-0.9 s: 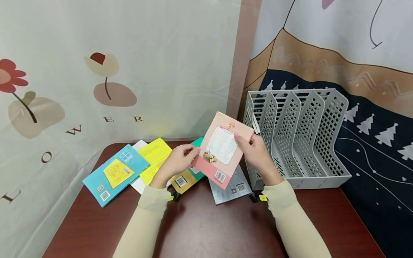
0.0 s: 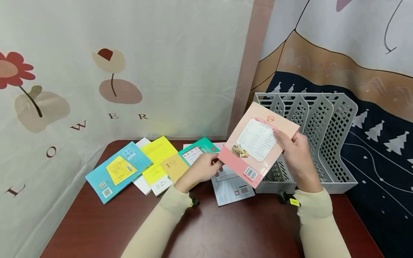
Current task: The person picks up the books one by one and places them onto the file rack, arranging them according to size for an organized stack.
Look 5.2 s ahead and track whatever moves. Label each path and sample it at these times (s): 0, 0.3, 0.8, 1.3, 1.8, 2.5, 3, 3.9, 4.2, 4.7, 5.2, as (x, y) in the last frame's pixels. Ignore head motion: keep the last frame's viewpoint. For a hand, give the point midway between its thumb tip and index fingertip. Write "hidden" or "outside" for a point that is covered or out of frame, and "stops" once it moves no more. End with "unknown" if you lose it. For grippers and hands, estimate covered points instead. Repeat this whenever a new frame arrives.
peach-pink book with a white panel: (258, 145) (280, 142) (318, 138) (321, 134) (293, 132) (283, 137) stops
left hand: (221, 163) (236, 171) (250, 167) (255, 170) (255, 170) (255, 171) (255, 171) (240, 162) (224, 155) (208, 154) (208, 171)
right hand: (269, 128) (291, 125) (337, 122) (335, 125) (298, 133) (278, 139) (271, 146) (264, 153) (237, 158) (224, 162) (225, 166)

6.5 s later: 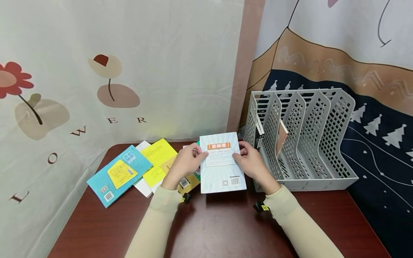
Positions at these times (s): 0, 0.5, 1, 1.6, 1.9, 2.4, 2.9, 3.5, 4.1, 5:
pale blue book with an orange title: (221, 163) (222, 160) (223, 158) (222, 152) (220, 153) (217, 156) (223, 162) (236, 151) (252, 145) (302, 131)
left hand: (198, 155) (199, 154) (195, 151) (207, 148) (205, 146) (203, 147) (210, 151) (209, 160) (213, 161) (220, 164)
right hand: (229, 148) (225, 150) (227, 147) (228, 145) (225, 147) (230, 144) (231, 143) (243, 139) (257, 132) (319, 119)

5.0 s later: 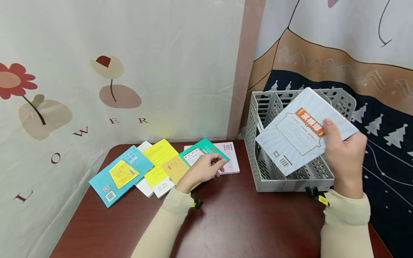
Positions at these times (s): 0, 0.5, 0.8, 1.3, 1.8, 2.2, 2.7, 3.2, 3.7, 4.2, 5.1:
pale blue book with an orange title: (302, 131) (330, 125) (344, 121) (331, 119) (304, 125) (294, 128) (288, 130) (286, 131) stops
left hand: (221, 164) (229, 168) (240, 167) (253, 162) (254, 166) stops
right hand: (319, 119) (360, 113) (376, 113) (349, 113) (312, 116) (296, 120) (284, 124) (283, 121) (275, 124) (275, 128) (276, 130)

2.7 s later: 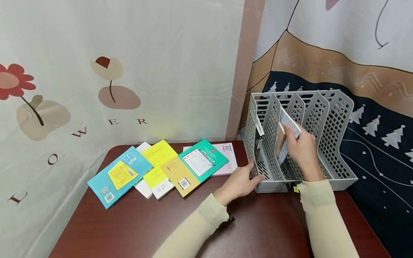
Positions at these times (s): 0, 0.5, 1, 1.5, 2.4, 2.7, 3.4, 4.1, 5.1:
right hand: (283, 125) (282, 122) (274, 125) (274, 128) (275, 130) (280, 127) (253, 143) (211, 156) (214, 154)

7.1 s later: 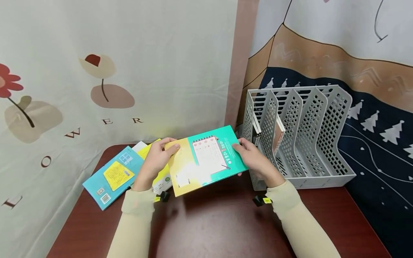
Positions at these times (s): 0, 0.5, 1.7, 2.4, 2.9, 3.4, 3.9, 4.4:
green and yellow book: (206, 160) (214, 155) (208, 153) (214, 150) (216, 156) (216, 153) (220, 155) (223, 154)
left hand: (174, 145) (183, 145) (183, 147) (187, 150) (194, 154) (194, 150) (198, 153) (199, 151)
right hand: (227, 144) (234, 137) (234, 133) (230, 135) stops

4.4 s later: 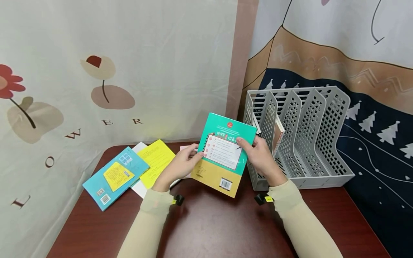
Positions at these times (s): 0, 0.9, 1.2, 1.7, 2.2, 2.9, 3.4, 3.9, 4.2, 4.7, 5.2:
green and yellow book: (223, 154) (255, 144) (269, 143) (291, 136) (311, 133) (342, 123) (355, 120) (359, 113) (340, 115) (315, 123) (307, 127)
left hand: (199, 151) (204, 160) (209, 162) (232, 166) (249, 168) (251, 169) (251, 170) (251, 166) stops
right hand: (230, 137) (262, 125) (278, 123) (305, 117) (331, 115) (382, 117) (401, 119) (393, 113) (357, 109) (321, 114) (308, 120)

